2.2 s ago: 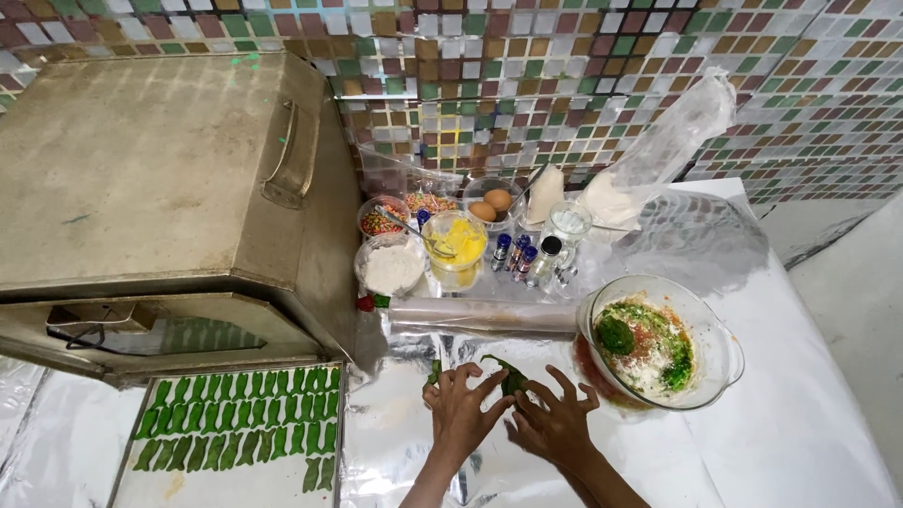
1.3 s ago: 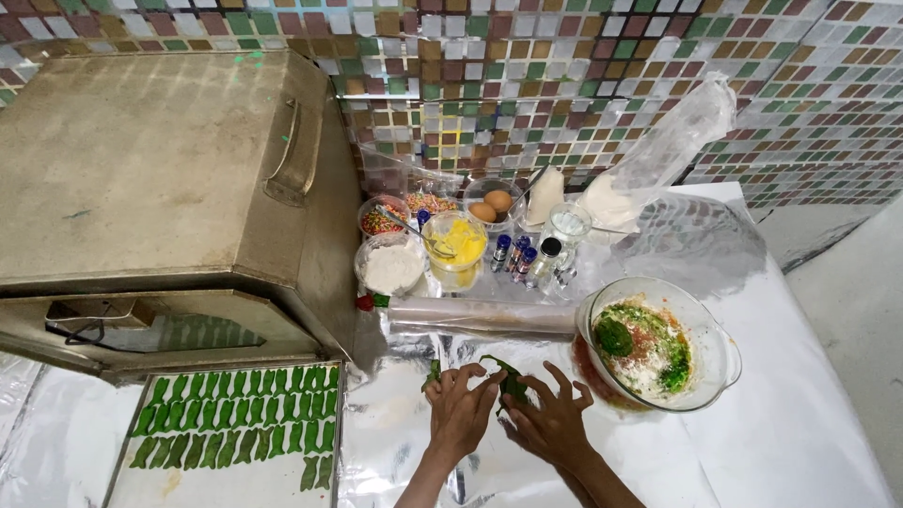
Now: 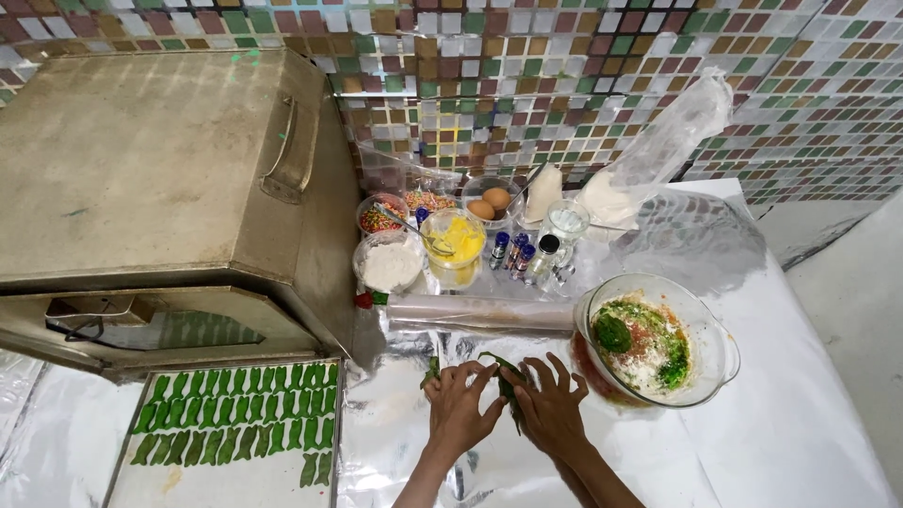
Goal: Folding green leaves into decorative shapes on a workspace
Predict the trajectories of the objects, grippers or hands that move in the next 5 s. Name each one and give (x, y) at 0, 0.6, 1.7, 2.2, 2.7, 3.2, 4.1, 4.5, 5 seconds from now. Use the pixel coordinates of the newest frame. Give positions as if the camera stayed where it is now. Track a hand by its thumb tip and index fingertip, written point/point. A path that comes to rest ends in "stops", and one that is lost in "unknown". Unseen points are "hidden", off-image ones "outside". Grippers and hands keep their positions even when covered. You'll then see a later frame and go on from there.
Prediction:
left hand: (502, 398)/(494, 369) (513, 399)/(506, 368) (513, 398)/(508, 366) (510, 398)/(507, 379) (499, 395)/(507, 393) (506, 399)/(500, 408) (484, 397)/(506, 387) (503, 397)/(505, 368) (513, 405)/(506, 365)
right hand: (523, 389)/(504, 369) (525, 387)/(513, 360) (528, 391)/(518, 364) (525, 392)/(516, 372) (529, 397)/(513, 378) (526, 400)/(513, 393) (516, 400)/(516, 386) (517, 392)/(518, 363) (513, 400)/(511, 363)

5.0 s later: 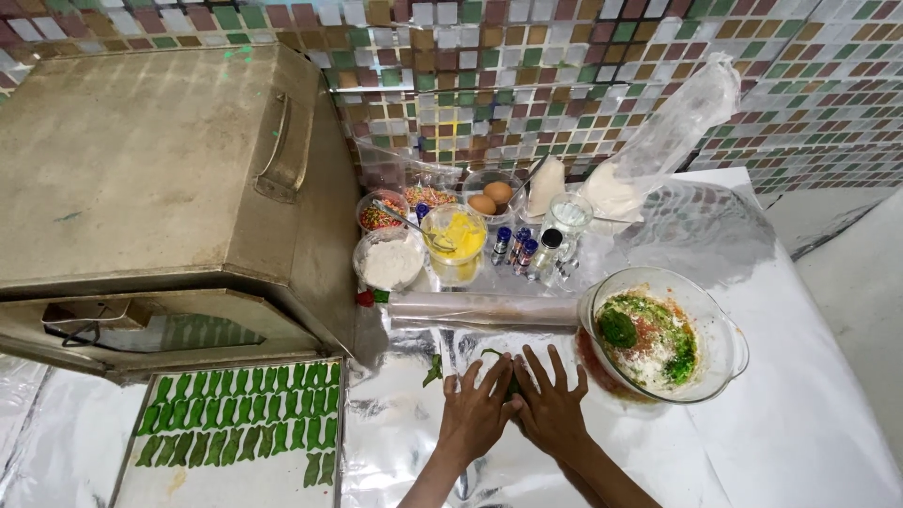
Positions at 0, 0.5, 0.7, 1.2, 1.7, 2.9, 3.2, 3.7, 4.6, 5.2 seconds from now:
left hand: (517, 402)/(510, 361) (516, 399)/(504, 357) (519, 399)/(503, 351) (515, 395)/(509, 363) (515, 396)/(510, 362) (520, 400)/(515, 363) (516, 397)/(514, 357) (516, 388)/(506, 346) (511, 380)/(504, 347) (513, 382)/(494, 344)
right hand: (517, 397)/(515, 359) (530, 390)/(525, 354) (528, 389)/(525, 355) (536, 385)/(533, 355) (534, 384)/(529, 356) (546, 372)/(531, 352) (526, 370)/(524, 342) (519, 381)/(514, 362) (517, 382)/(515, 373) (519, 377)/(511, 370)

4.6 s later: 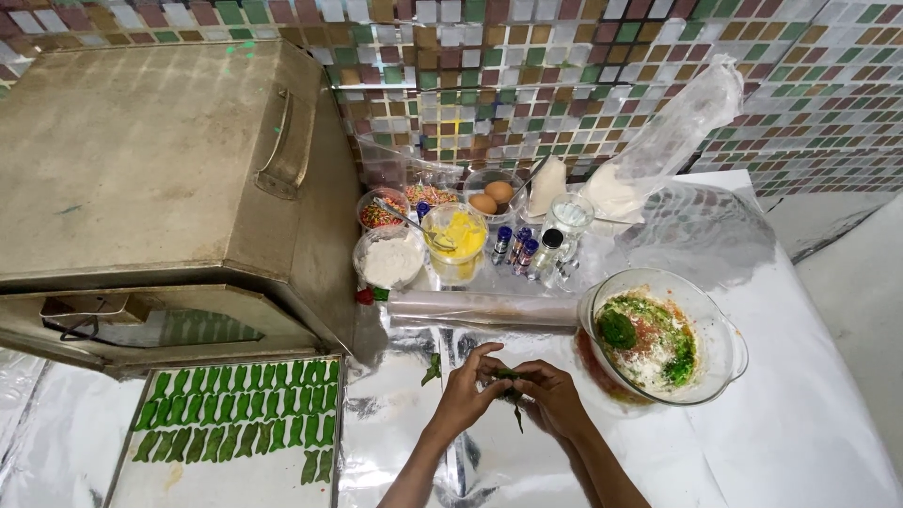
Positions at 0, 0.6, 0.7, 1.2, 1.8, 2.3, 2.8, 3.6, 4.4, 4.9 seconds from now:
left hand: (510, 381)/(504, 347) (512, 382)/(493, 344) (513, 383)/(495, 346) (510, 377)/(486, 341) (503, 370)/(479, 338) (506, 375)/(484, 338) (506, 377)/(492, 342) (508, 382)/(486, 338) stops

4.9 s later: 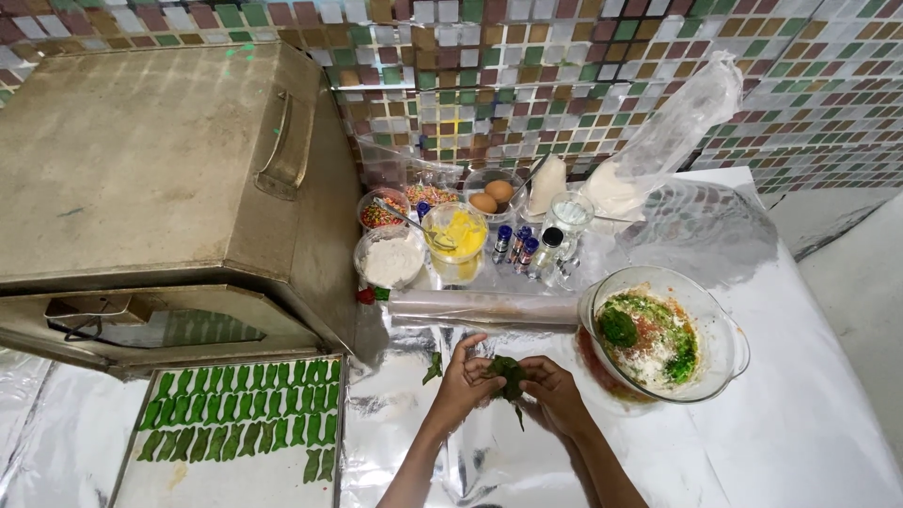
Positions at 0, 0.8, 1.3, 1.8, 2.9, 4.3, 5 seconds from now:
left hand: (505, 381)/(486, 336) (506, 383)/(489, 338) (509, 385)/(491, 340) (507, 378)/(488, 340) (506, 377)/(477, 331) (509, 378)/(512, 357) (503, 374)/(502, 362)
right hand: (518, 383)/(517, 366) (516, 383)/(518, 358) (515, 382)/(517, 362) (519, 375)/(521, 356) (515, 378)/(513, 364) (516, 375)/(517, 369) (524, 371)/(535, 349)

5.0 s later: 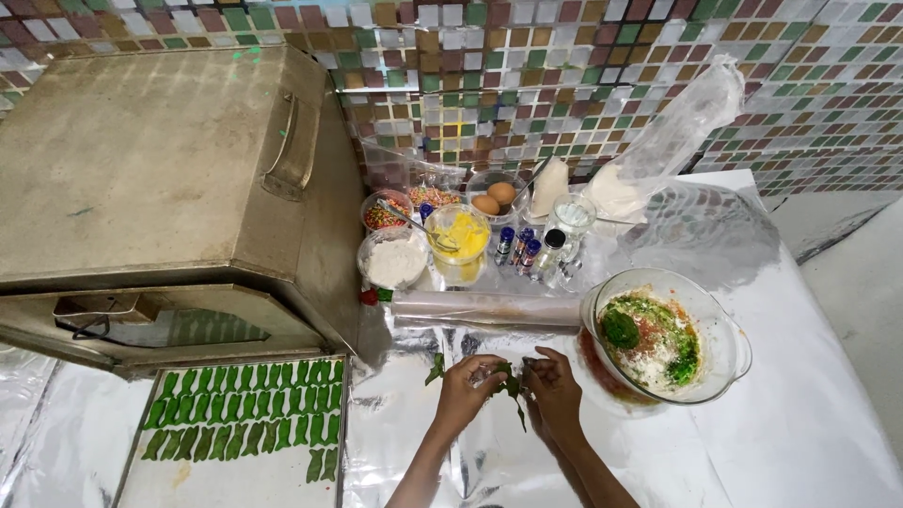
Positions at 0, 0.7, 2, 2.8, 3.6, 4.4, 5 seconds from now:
green dough cutout: hidden hidden (449, 420) (298, 468) stops
left hand: (505, 374)/(504, 362) (475, 386)/(491, 370) (452, 431)/(451, 417) (301, 456)/(298, 453) (299, 460)/(295, 457) (299, 457)/(295, 451) (423, 411)/(422, 403)
right hand: (527, 372)/(537, 350) (539, 373)/(537, 352) (467, 421)/(464, 407) (538, 372)/(534, 367) (539, 373)/(534, 368) (537, 373)/(535, 365) (519, 381)/(524, 357)

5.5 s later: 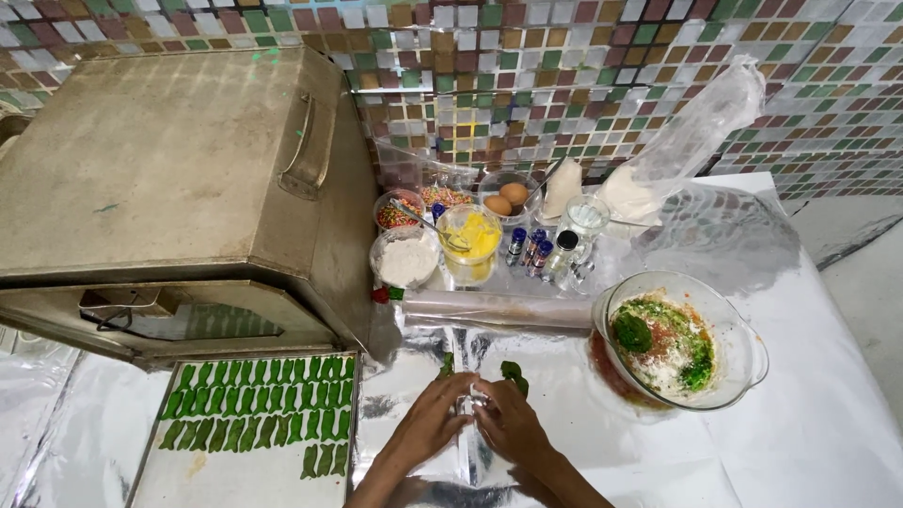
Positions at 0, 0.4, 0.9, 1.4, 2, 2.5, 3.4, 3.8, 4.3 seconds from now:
large green dough piece: (514, 377) (514, 377) (513, 378) (509, 372) (506, 364) (494, 372) (494, 372) (489, 373) hidden
small metal cookie cutter: (467, 402) (436, 372) (400, 345) hidden hidden hidden hidden hidden hidden
left hand: (474, 420)/(476, 377) (436, 381)/(437, 364) (411, 351)/(400, 332) (451, 377)/(464, 361) (492, 363)/(506, 353) (500, 374)/(507, 359) (503, 379)/(500, 353) (500, 384)/(503, 352) (503, 382)/(503, 362)
right hand: (475, 410)/(475, 386) (499, 396)/(499, 372) (506, 396)/(516, 362) (521, 376)/(509, 361) (520, 367)/(511, 356) (517, 394)/(512, 366) (521, 387)/(521, 380) (502, 376)/(495, 365) (499, 373)/(503, 353)

